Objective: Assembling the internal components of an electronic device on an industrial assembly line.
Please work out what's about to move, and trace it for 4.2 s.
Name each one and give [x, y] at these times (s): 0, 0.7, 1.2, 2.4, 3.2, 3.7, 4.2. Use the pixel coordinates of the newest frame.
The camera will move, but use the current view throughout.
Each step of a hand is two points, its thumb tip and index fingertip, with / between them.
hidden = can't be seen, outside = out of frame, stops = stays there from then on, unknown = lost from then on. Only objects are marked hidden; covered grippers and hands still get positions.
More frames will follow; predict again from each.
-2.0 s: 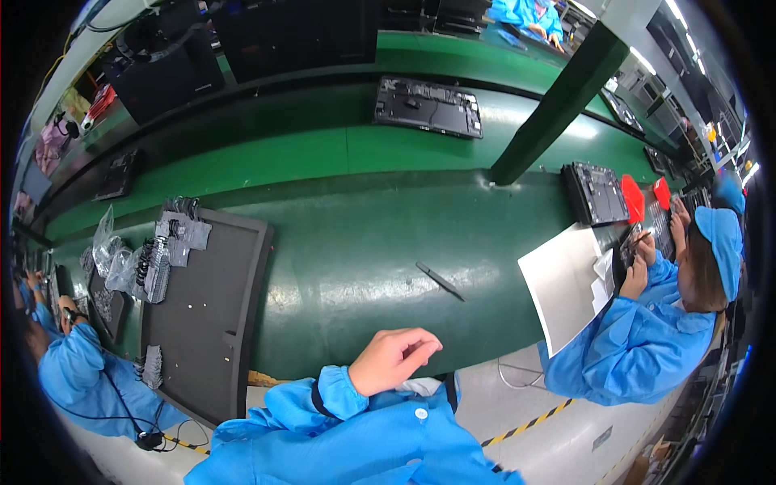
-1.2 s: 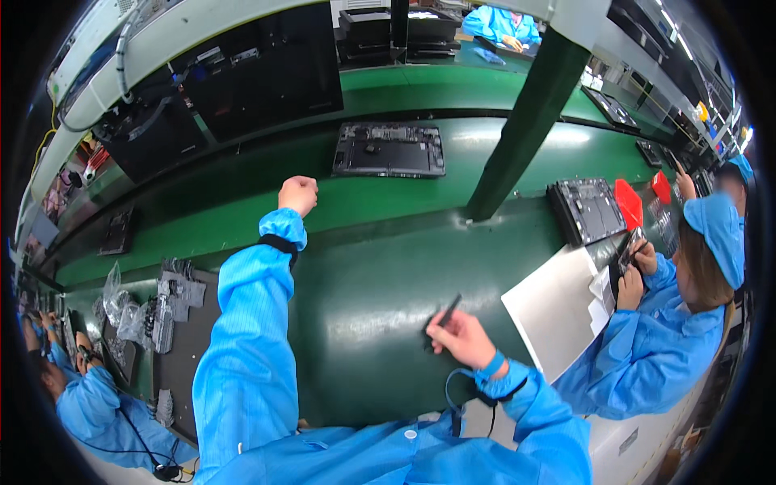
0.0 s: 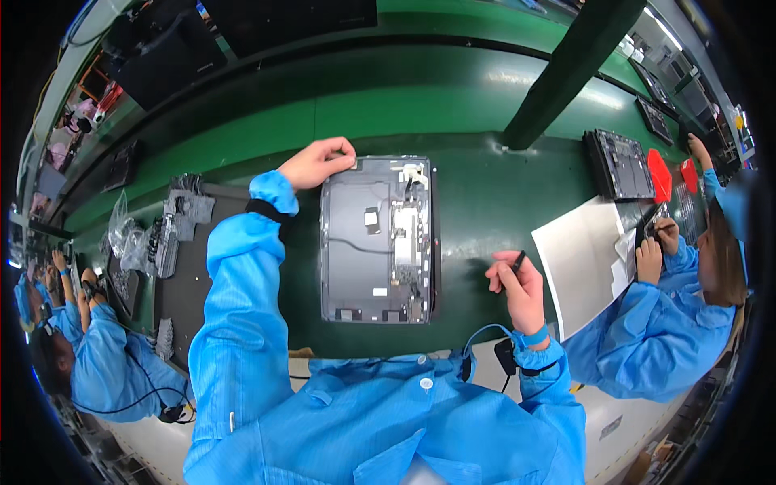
black tweezers: [513, 269] [412, 305] [421, 294] [416, 295] [453, 274] [443, 284] [443, 289]
left hand: [351, 158]/[349, 159] [390, 315]/[389, 309] [399, 307]/[401, 301] [399, 325]/[406, 304] [341, 292]/[325, 261] [408, 299]/[418, 285] [402, 301]/[420, 279]
right hand: [500, 266]/[492, 257] [422, 308]/[410, 301] [423, 301]/[415, 292] [420, 303]/[419, 294] [445, 283]/[447, 278] [440, 288]/[435, 278] [441, 292]/[431, 278]

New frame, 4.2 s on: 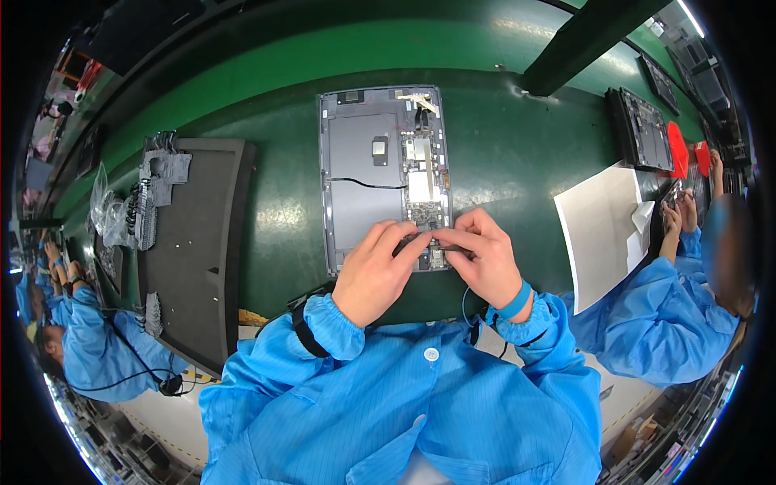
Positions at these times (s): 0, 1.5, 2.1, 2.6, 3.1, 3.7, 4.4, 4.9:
black tweezers: [457, 249] hidden [518, 241] [470, 214] [489, 208] [511, 186] [460, 130] [496, 143]
gray film antenna with black cable: hidden hidden hidden hidden hidden [162, 175] [310, 146] [414, 103]
left hand: [406, 259]/[427, 233] [419, 275]/[420, 241] [325, 258]/[325, 246] [332, 236]/[329, 222] [161, 205]/[158, 198] [178, 177]/[176, 178] [300, 119]/[291, 106] [422, 96]/[424, 84]
right hand: [450, 249]/[439, 232] [457, 239]/[445, 228] [501, 239]/[502, 231] [455, 210]/[450, 194] [477, 194]/[471, 194] [488, 176]/[489, 166] [446, 135]/[453, 125] [483, 136]/[474, 139]

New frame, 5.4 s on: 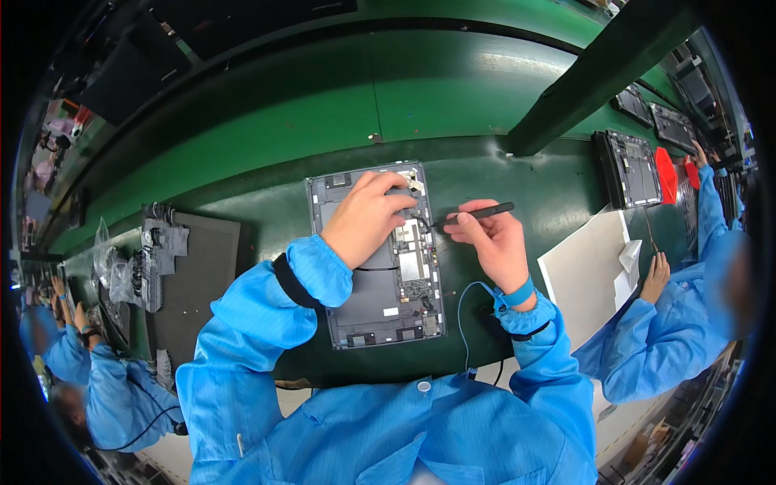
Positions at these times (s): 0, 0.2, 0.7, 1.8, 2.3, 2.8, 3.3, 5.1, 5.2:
left hand: [400, 221]/[411, 202] [395, 221]/[409, 204] [404, 232]/[409, 216] [412, 232]/[412, 216] stops

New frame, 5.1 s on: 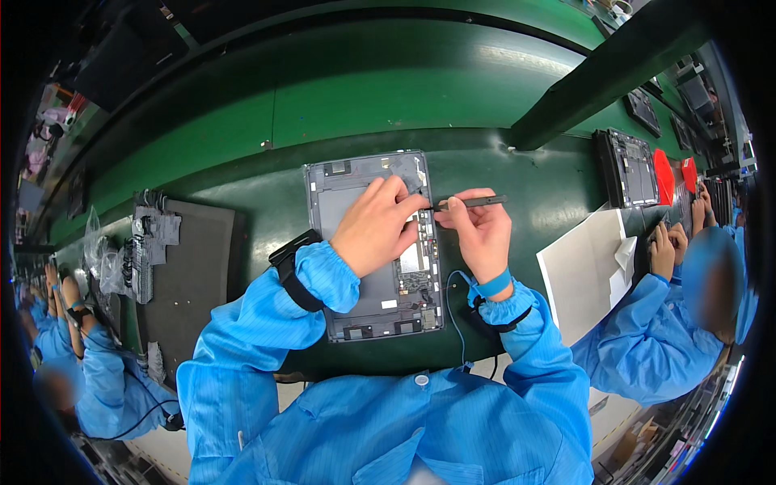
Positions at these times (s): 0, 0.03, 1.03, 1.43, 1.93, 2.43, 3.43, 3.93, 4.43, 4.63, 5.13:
open gray tablet chassis: [375, 246] [375, 246] [375, 246] [375, 246] [376, 238] [271, 83] hidden hidden hidden hidden hidden
black tweezers: [470, 202] [470, 203] [438, 210] [446, 225] [456, 241] [433, 237] [450, 245] stops
left hand: [408, 225]/[421, 206] [408, 225]/[421, 206] [412, 222]/[422, 203] [413, 218]/[422, 202] [328, 248]/[313, 227] [267, 91]/[265, 103] [332, 441]/[326, 431] [326, 443]/[320, 431] [323, 424]/[314, 413] [323, 409]/[311, 395] [325, 411]/[326, 405]
right hand: [451, 200]/[455, 195] [451, 200]/[455, 195] [455, 221]/[440, 207] [446, 220]/[433, 208] [435, 245]/[434, 238] [449, 256]/[443, 226] [456, 450]/[454, 440] [446, 463]/[447, 455] [465, 420]/[467, 412] [465, 404]/[464, 395] [444, 391]/[441, 383]

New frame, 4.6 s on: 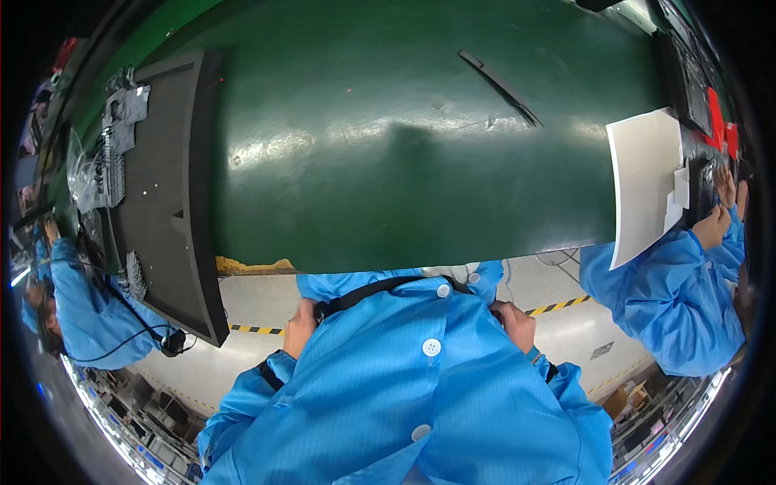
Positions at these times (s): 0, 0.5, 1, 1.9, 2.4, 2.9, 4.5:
black tweezers: [500, 87] [500, 87] [500, 87] [474, 89] outside hidden outside
left hand: [325, 314]/[311, 296] [326, 317]/[327, 310] [340, 296]/[341, 289] [431, 13]/[426, 7] [503, 183]/[519, 152] [504, 316]/[522, 297] [359, 1]/[377, 3]
right hand: [492, 318]/[492, 307] [472, 297]/[470, 287] [478, 293]/[474, 284] [483, 99]/[496, 86] outside [629, 51]/[612, 92] outside

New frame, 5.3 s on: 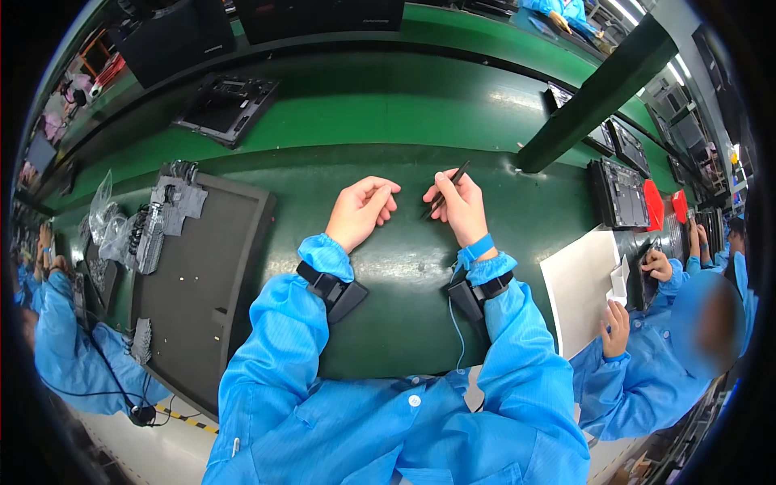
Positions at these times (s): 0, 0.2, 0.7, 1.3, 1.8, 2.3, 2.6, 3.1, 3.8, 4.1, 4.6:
black tweezers: [445, 192] [440, 197] [431, 204] [432, 204] [453, 188] [487, 156] [480, 171] [461, 194] [434, 224] [448, 189] [433, 207]
left hand: [389, 191]/[397, 193] [388, 192]/[398, 195] [388, 196]/[397, 198] [389, 195]/[399, 198] [431, 256]/[436, 266] [488, 324]/[470, 299] [483, 347]/[471, 324] [343, 151]/[355, 194] [380, 180]/[380, 215] [416, 204]/[405, 226] [411, 215]/[400, 234]
right hand: [442, 172]/[438, 181] [431, 181]/[432, 188] [420, 192]/[420, 196] [420, 192]/[420, 196] [448, 169]/[443, 177] [478, 137]/[477, 140] [484, 148]/[474, 151] [351, 330]/[350, 309] [424, 212]/[411, 222] [434, 182]/[436, 184] [422, 189]/[422, 199]

